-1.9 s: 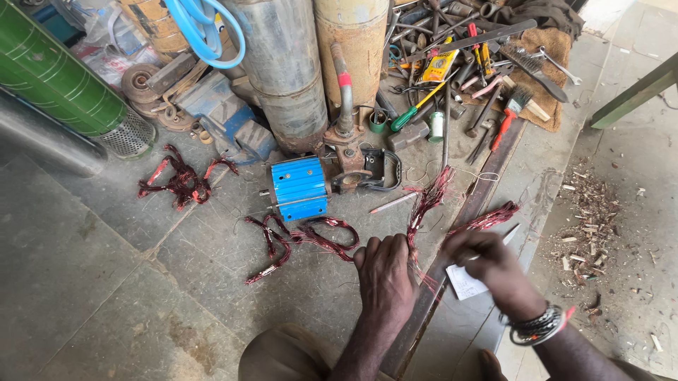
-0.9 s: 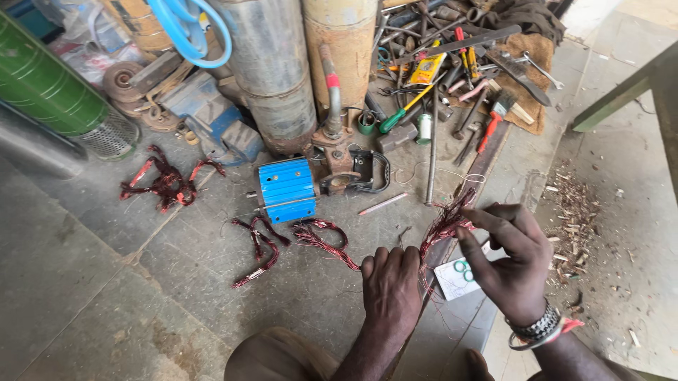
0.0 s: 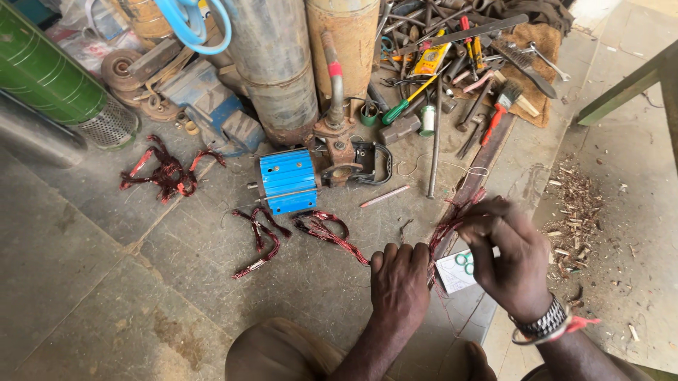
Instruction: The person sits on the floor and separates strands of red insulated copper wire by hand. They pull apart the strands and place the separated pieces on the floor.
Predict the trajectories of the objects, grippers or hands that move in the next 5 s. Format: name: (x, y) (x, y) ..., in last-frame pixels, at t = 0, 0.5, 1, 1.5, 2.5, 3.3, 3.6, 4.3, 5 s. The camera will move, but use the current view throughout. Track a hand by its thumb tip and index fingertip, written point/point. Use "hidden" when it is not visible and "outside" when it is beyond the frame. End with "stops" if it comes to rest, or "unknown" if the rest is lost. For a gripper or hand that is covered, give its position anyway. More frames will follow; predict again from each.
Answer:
red copper wire bundle: (433, 244) (401, 228) (394, 224) (405, 227) (405, 231) (406, 233) (400, 232) (427, 240) (412, 234)
left hand: (420, 266)/(421, 260) (394, 248)/(394, 240) (390, 247)/(389, 240) (396, 248)/(398, 236) (397, 259)/(399, 241) (405, 254)/(400, 245) (394, 263)/(395, 243) (414, 255)/(417, 250) (400, 255)/(403, 236)
right hand: (468, 230)/(469, 229) (453, 267)/(456, 272) (444, 288)/(448, 287) (472, 273)/(450, 262) (457, 221)/(443, 222) (421, 275)/(413, 265) (434, 299)/(410, 280) (433, 247)/(437, 243) (438, 243)/(435, 246)

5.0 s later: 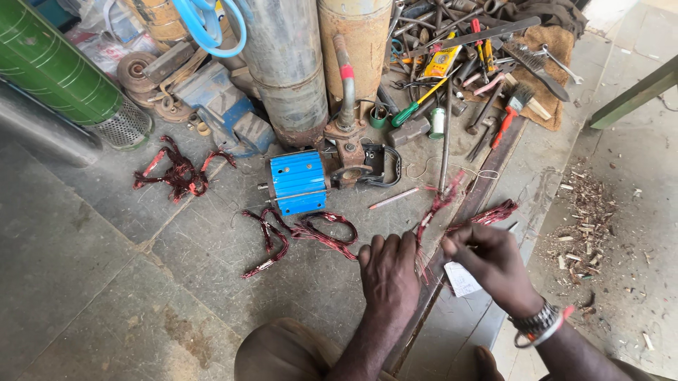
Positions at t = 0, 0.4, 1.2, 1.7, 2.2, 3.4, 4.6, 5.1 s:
red copper wire bundle: (417, 235) (430, 237) (412, 229) (431, 237) (409, 232) (424, 242) (412, 237) (396, 237)
right hand: (443, 244)/(441, 247) (435, 248)/(436, 243) (447, 293)/(444, 296) (434, 247)/(436, 243) (433, 294)/(435, 294) (444, 242)/(435, 220) (433, 262)/(435, 254) (458, 284)/(444, 283)

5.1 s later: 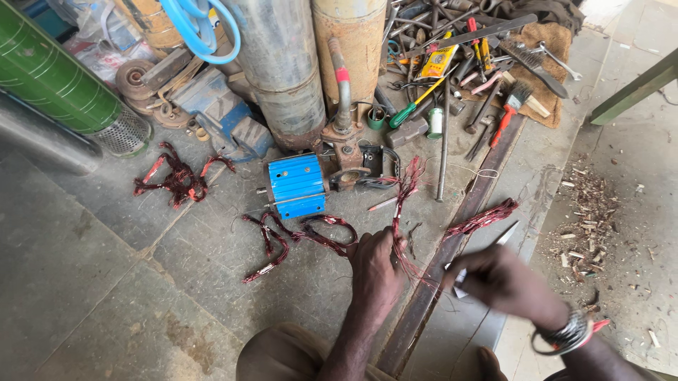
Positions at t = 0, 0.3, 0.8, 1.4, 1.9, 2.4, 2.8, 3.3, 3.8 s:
red copper wire bundle: (397, 237) (422, 238) (425, 243) (420, 242) (433, 254) (427, 263) (414, 274) (421, 267) (399, 252)
left hand: (405, 246)/(401, 239) (424, 260)/(422, 255) (426, 262)/(423, 255) (434, 262)/(422, 255) (428, 288)/(439, 242) (410, 302)/(419, 266) (400, 349)/(420, 284) (414, 261)/(433, 261) (396, 246)/(398, 250)
right hand: (460, 285)/(446, 283) (489, 228)/(483, 213) (461, 254)/(461, 251) (455, 247)/(454, 245) (495, 224)/(482, 222) (480, 230)/(470, 229) (455, 253)/(447, 254) (464, 245)/(451, 244) (416, 278)/(419, 276)

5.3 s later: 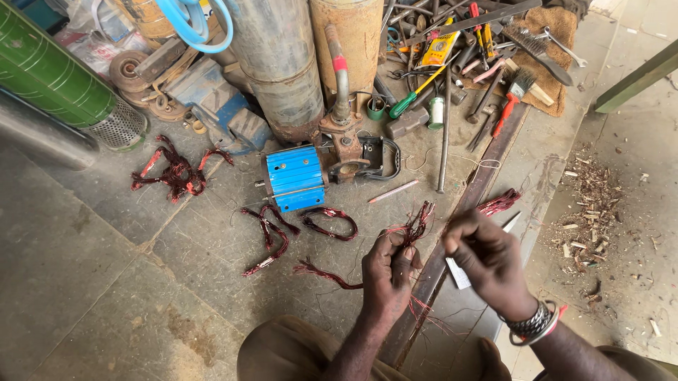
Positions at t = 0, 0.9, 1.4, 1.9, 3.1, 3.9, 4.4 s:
right hand: (447, 245)/(450, 248) (445, 253)/(445, 254) (436, 268)/(434, 265) (445, 249)/(442, 247) (448, 242)/(445, 247) (436, 252)/(433, 248) (421, 261)/(419, 260)

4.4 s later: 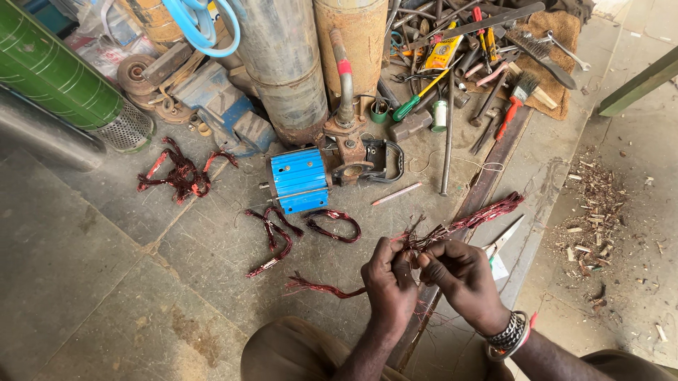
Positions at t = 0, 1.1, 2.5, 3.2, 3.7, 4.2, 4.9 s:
red copper wire bundle: (411, 250) (432, 259) (409, 250) (419, 254) (403, 246) (386, 240) (404, 247)
left hand: (401, 253)/(404, 256) (427, 264)/(430, 269) (403, 256)/(406, 258) (409, 261)/(416, 264) (396, 253)/(397, 256) (383, 244)/(383, 249) (397, 251)/(397, 255)
right hand: (423, 263)/(421, 262) (450, 236)/(441, 247) (440, 261)/(432, 246) (451, 241)/(441, 248) (470, 232)/(461, 242) (526, 226)/(511, 237) (447, 250)/(447, 241)

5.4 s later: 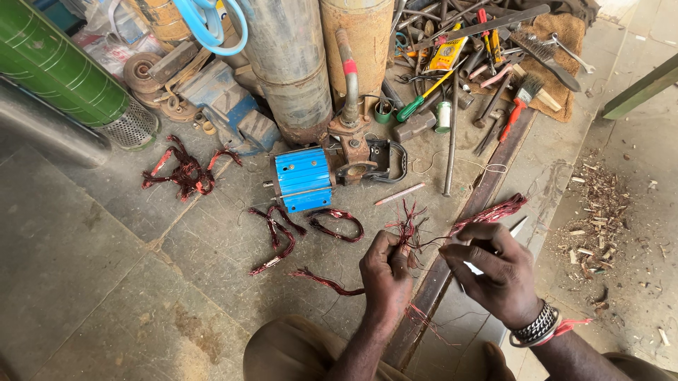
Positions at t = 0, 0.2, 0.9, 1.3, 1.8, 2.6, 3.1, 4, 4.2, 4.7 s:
left hand: (400, 250)/(401, 254) (399, 251)/(400, 252) (410, 249)/(409, 253) (411, 253)/(413, 255) (414, 250)/(413, 256) (413, 250)/(414, 255) (412, 251)/(414, 254) (411, 252)/(413, 257) (407, 252)/(410, 254) (421, 256)/(410, 260)
right hand: (447, 257)/(444, 251) (447, 262)/(442, 256) (447, 267)/(441, 259) (453, 261)/(439, 245) (453, 263)/(440, 250) (452, 264)/(439, 247) (454, 265)/(441, 249) (458, 266)/(443, 252) (453, 268)/(446, 253) (420, 273)/(428, 251)

